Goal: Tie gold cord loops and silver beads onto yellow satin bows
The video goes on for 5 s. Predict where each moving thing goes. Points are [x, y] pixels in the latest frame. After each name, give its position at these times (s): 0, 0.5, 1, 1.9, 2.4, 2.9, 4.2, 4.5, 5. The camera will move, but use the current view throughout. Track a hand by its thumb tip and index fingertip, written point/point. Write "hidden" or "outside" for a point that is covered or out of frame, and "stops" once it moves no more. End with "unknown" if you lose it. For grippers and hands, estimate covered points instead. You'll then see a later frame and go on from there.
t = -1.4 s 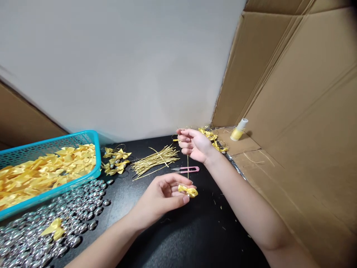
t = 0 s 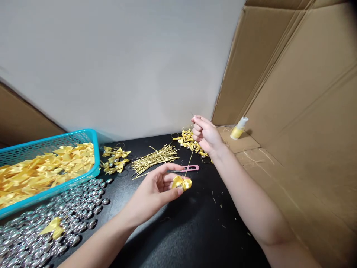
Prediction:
yellow satin bow with silver bead: [182, 183] [181, 184] [181, 179] [182, 179] [182, 176] [181, 178] [177, 179] [175, 179] [179, 180]
left hand: [186, 189]/[183, 171] [187, 187]/[183, 184] [183, 180]/[182, 177] [182, 178]/[180, 172] [176, 179]/[182, 177] [179, 174]/[176, 174] [182, 185]/[181, 174] [182, 187]/[180, 174] [180, 186]/[183, 178]
right hand: [193, 117]/[195, 121] [194, 115]/[198, 120] [200, 113]/[202, 117] [199, 115]/[202, 115] [198, 114]/[200, 115] [199, 113]/[201, 113] [191, 119]/[195, 121] stops

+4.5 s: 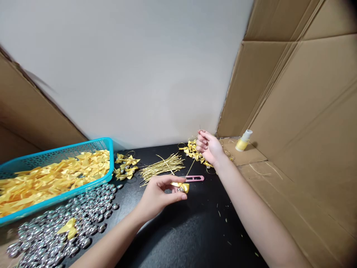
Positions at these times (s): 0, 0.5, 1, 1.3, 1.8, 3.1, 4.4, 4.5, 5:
yellow satin bow with silver bead: [181, 188] [185, 189] [170, 228] [177, 245] [184, 255] stops
needle with yellow thread: [195, 159] [195, 159] [172, 190] [172, 205] [177, 212] [178, 208] [176, 198] stops
left hand: [188, 196]/[186, 183] [185, 195]/[188, 187] [166, 227]/[168, 231] [171, 253]/[173, 250] [155, 212]/[158, 209] [139, 173]/[139, 177] [162, 251]/[168, 247] [163, 248]/[169, 241] [166, 243]/[169, 242]
right hand: [198, 131]/[201, 132] [198, 129]/[202, 131] [175, 155]/[177, 154] [164, 173]/[165, 174] [167, 183]/[167, 182] [169, 180]/[169, 180] [183, 225]/[191, 231] [188, 222]/[193, 229] [190, 217]/[201, 238]

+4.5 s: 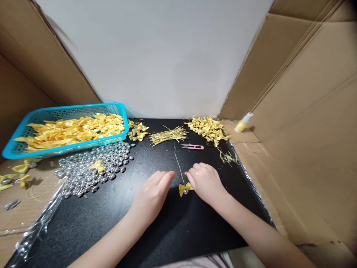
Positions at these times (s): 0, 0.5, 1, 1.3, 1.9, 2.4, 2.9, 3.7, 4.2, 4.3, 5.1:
gold cord piece: [180, 174] [181, 175] [176, 172] [178, 172] [179, 178] [175, 186] [176, 187] [177, 188] [175, 188] [175, 187] [178, 191]
left hand: [170, 181]/[174, 178] [171, 181]/[173, 182] [169, 173]/[168, 179] [173, 175]/[170, 178] [177, 180]/[170, 183] [174, 182]/[170, 184] [174, 184]/[172, 184] [175, 184]/[173, 182] [173, 182]/[172, 181] [172, 182]/[172, 180] [177, 183]/[177, 190]
right hand: [188, 172]/[191, 178] [190, 170]/[196, 182] [184, 172]/[193, 184] [185, 169]/[194, 184] [182, 171]/[183, 174] [179, 179]/[182, 178] [179, 178]/[182, 178] [178, 178]/[179, 179] [177, 180]/[178, 176] [177, 180]/[175, 176] [178, 180]/[177, 184]

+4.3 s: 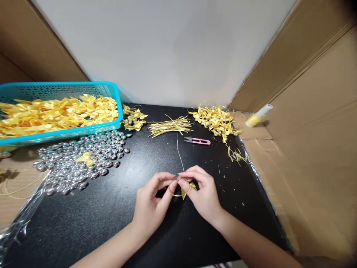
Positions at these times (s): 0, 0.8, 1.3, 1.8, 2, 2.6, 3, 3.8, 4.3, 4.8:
gold cord piece: [177, 191] [181, 194] [179, 193] [180, 195] [180, 196] [180, 194] [180, 195] [179, 197] [193, 177] [191, 194]
left hand: [174, 184]/[173, 181] [180, 185]/[179, 192] [180, 185]/[179, 193] [181, 189]/[182, 194] [180, 189]/[181, 193] [181, 188]/[180, 194] [178, 188]/[179, 193] [179, 190]/[178, 198] [182, 189]/[181, 182] [185, 187]/[184, 189]
right hand: [180, 181]/[178, 177] [181, 181]/[179, 186] [179, 182]/[175, 182] [180, 182]/[177, 185] [181, 182]/[177, 185] [180, 183]/[178, 185] [181, 183]/[178, 185] [181, 185]/[180, 190] [194, 172]/[193, 177] [192, 185]/[189, 191]

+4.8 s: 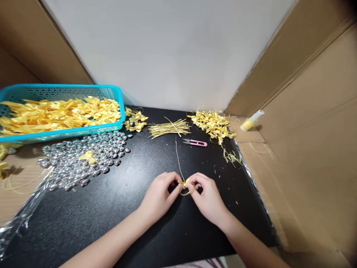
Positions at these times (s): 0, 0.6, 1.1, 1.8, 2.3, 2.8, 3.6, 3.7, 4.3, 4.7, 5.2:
yellow satin bow with silver bead: [185, 184] [187, 165] [185, 161] [184, 160] [184, 164] [183, 164] [176, 153] [178, 153] [182, 154] [186, 156] [187, 157]
gold cord piece: [187, 191] [190, 179] [188, 180] [187, 178] [182, 168] [181, 170] [171, 159] [171, 159] [173, 163] stops
needle with yellow thread: [178, 157] [178, 157] [178, 157] [178, 157] [178, 157] [178, 157] [202, 164] [204, 164] [192, 170] [187, 177] [186, 179]
left hand: [182, 185]/[181, 188] [187, 167]/[185, 173] [191, 174]/[185, 175] [189, 170]/[183, 174] [187, 172]/[183, 177] [188, 171]/[183, 176] [179, 156]/[175, 160] [179, 156]/[176, 160] [182, 159]/[177, 164] [183, 162]/[177, 167] [184, 163]/[177, 168]
right hand: [188, 183]/[186, 189] [191, 168]/[189, 173] [191, 169]/[188, 173] [190, 169]/[187, 170] [189, 171]/[184, 164] [188, 172]/[190, 180] [234, 173]/[230, 179] [240, 170]/[236, 178] [196, 171]/[199, 177] [193, 167]/[192, 173] [192, 167]/[192, 174]

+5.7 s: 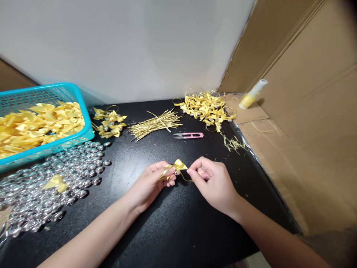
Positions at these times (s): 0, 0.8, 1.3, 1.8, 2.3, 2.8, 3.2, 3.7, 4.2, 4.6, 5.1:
yellow satin bow with silver bead: [177, 167] [179, 167] [179, 171] [177, 172] [178, 172] [178, 173] [179, 174] stops
gold cord piece: [166, 173] [169, 176] [163, 175] [161, 175] [163, 175] [161, 175] [161, 178] stops
left hand: [178, 169]/[171, 175] [180, 170]/[173, 176] [179, 174]/[172, 178] [175, 176]/[171, 178] [178, 176]/[171, 180] [178, 176]/[170, 182] [178, 178]/[174, 182] stops
right hand: [191, 171]/[193, 178] [191, 171]/[195, 179] [190, 172]/[192, 179] [190, 171]/[189, 176] [190, 170]/[191, 177] [189, 172]/[191, 180] [191, 171]/[192, 180] [188, 172]/[191, 179] [188, 173]/[190, 179] [188, 173]/[189, 180] [183, 175]/[183, 179]

